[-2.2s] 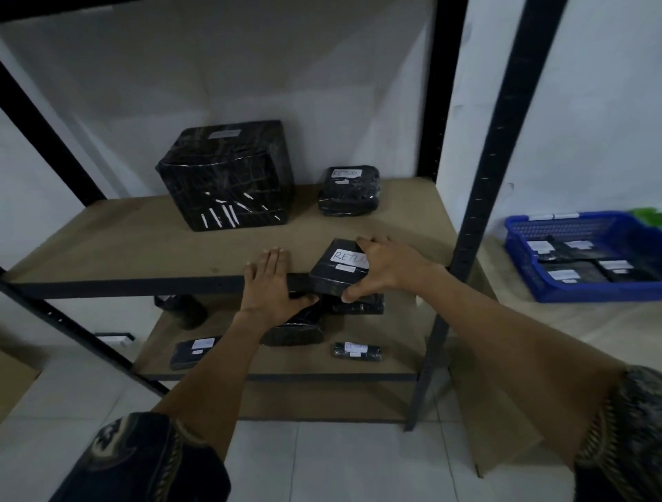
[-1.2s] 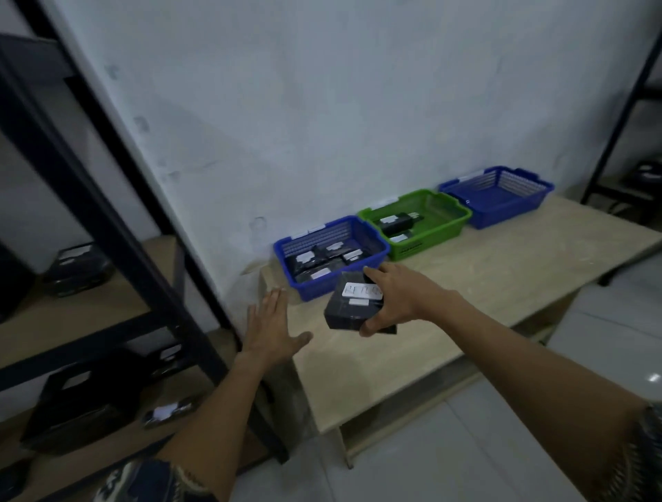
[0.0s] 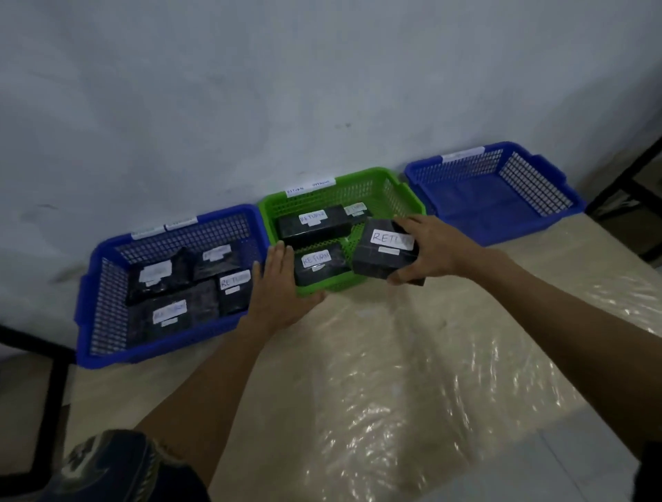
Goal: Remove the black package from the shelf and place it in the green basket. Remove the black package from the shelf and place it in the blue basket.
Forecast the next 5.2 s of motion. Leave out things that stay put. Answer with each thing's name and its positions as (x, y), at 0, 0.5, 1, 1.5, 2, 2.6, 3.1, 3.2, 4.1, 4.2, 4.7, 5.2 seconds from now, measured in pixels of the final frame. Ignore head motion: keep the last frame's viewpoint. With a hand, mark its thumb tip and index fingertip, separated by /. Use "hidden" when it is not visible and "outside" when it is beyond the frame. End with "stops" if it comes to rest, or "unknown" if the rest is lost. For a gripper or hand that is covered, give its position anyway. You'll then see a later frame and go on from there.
square black box package: (386, 250) (368, 232) (369, 244) (365, 240) stops
left hand: (327, 288)/(288, 242) (339, 283)/(289, 240) (342, 280)/(285, 239) (341, 282)/(284, 239) (343, 281)/(285, 239) (264, 345)/(199, 304) outside unknown
right hand: (385, 282)/(394, 214) (378, 254)/(365, 207) (385, 267)/(362, 223) (382, 266)/(361, 221) (387, 261)/(362, 220) (361, 280)/(347, 232) outside outside unknown

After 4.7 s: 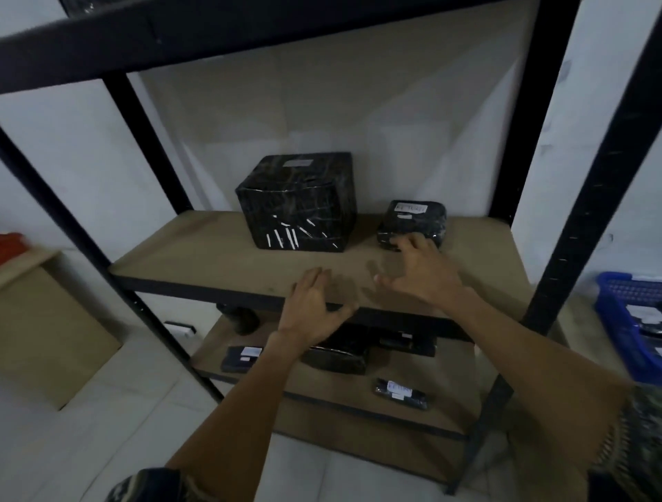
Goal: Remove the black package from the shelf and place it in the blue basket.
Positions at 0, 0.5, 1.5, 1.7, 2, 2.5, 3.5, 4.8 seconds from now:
rounded black wrapped package: (412, 224) (409, 225) (406, 256) (412, 269) (422, 306) outside hidden outside
left hand: (355, 301)/(327, 265) (379, 289)/(351, 254) (370, 309)/(350, 268) (366, 320)/(348, 275) (370, 352)/(354, 293) outside/(521, 398) outside outside
right hand: (374, 277)/(393, 238) (401, 222)/(431, 209) (388, 259)/(433, 243) (395, 273)/(444, 251) (414, 328)/(458, 270) outside unknown

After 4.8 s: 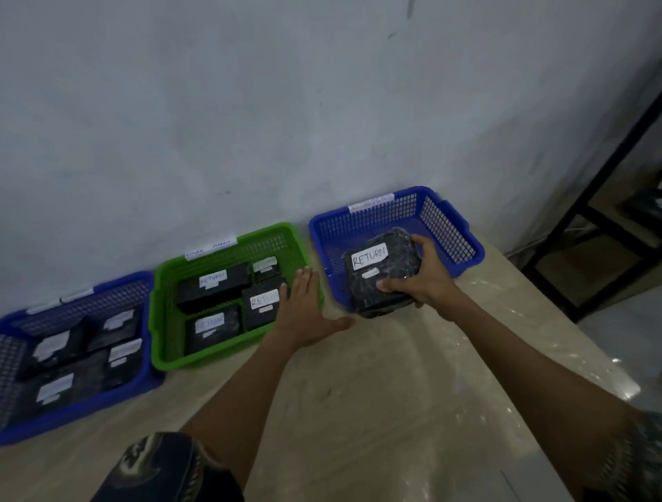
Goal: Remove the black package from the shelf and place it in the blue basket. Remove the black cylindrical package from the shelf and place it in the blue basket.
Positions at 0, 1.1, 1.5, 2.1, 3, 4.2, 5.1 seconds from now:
rounded black wrapped package: (382, 272) (350, 243) (346, 244) (346, 242) (346, 242) hidden hidden
left hand: (354, 317)/(314, 268) (361, 294)/(316, 242) (364, 295)/(315, 246) (363, 295)/(313, 245) (292, 351)/(248, 308) unknown
right hand: (379, 282)/(409, 237) (350, 253)/(368, 226) (345, 252)/(365, 225) (340, 249)/(367, 219) (320, 313)/(320, 264) unknown

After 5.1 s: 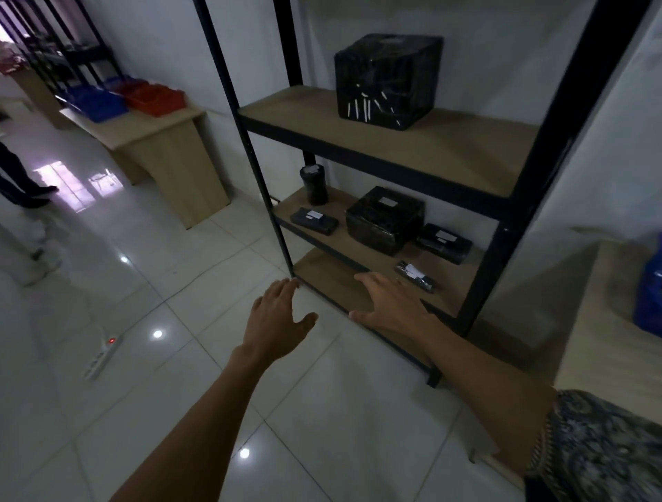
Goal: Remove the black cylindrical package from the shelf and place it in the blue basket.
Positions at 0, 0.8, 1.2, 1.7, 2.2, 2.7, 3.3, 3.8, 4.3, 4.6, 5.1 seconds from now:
black cylindrical package: (314, 183) (314, 183) (314, 183) (312, 181) (316, 183) (309, 176) (298, 208) (304, 258) (379, 364) (562, 490) outside
left hand: (317, 309)/(294, 272) (259, 210)/(256, 190) (260, 187)/(253, 170) (264, 148)/(250, 138) (268, 178)/(266, 175) (268, 178)/(265, 175) (265, 208)/(258, 187) (268, 259)/(272, 218) (343, 340)/(366, 281) (479, 430)/(506, 352) outside
right hand: (349, 313)/(357, 271) (281, 213)/(294, 196) (284, 201)/(296, 188) (298, 183)/(313, 162) (303, 181)/(315, 167) (297, 177)/(307, 162) (280, 210)/(295, 194) (275, 260)/(306, 237) (345, 356)/(404, 341) (520, 487)/(647, 490) outside

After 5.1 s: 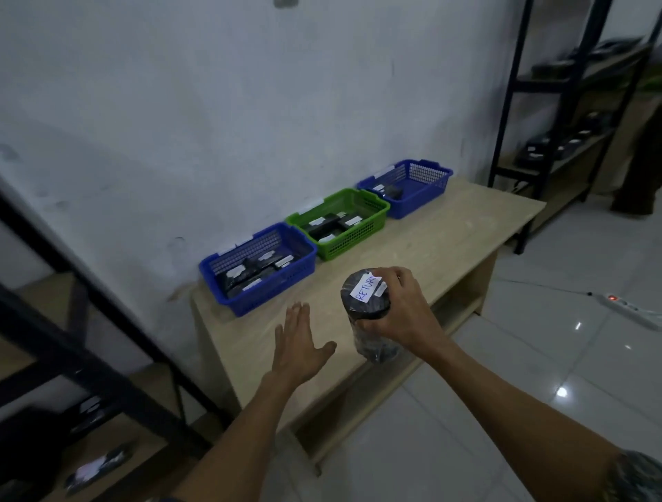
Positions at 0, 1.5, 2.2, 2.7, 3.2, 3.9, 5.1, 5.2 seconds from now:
black cylindrical package: (370, 311) (424, 150) (405, 158) (394, 169) stops
left hand: (334, 336)/(301, 298) (414, 185)/(391, 173) (397, 188)/(371, 181) (392, 194)/(369, 184) (392, 195)/(370, 184) (394, 195)/(371, 184) (379, 263)/(345, 256) (371, 295)/(332, 288)
right hand: (357, 320)/(372, 270) (421, 148)/(428, 128) (403, 157)/(407, 142) (392, 166)/(397, 154) (390, 168)/(398, 152) (396, 166)/(407, 150) (389, 248)/(378, 231) (378, 276)/(365, 255)

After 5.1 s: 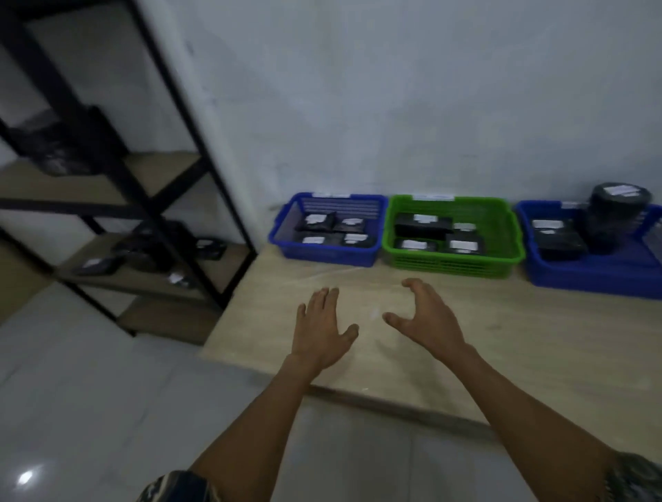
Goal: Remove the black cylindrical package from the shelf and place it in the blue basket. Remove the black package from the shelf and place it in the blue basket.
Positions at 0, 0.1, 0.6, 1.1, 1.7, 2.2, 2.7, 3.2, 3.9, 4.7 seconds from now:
flat black rectangular package: (97, 266) (97, 266) (97, 266) (97, 266) (97, 266) (97, 266) (97, 266) (93, 270) (96, 286) (56, 335)
left hand: (356, 320)/(332, 282) (302, 343)/(278, 304) (96, 390)/(73, 359) (13, 347)/outside outside (47, 291)/(37, 276) (79, 283)/(71, 267) (80, 283)/(74, 270) (84, 298)/(83, 280) (73, 334)/(92, 296)
right hand: (384, 314)/(402, 284) (330, 333)/(349, 299) (117, 372)/(144, 329) (45, 334)/(68, 303) (12, 292)/(36, 268) (52, 275)/(64, 255) (87, 279)/(99, 255) (85, 280)/(102, 260) (84, 301)/(108, 277) (32, 359)/(74, 324)

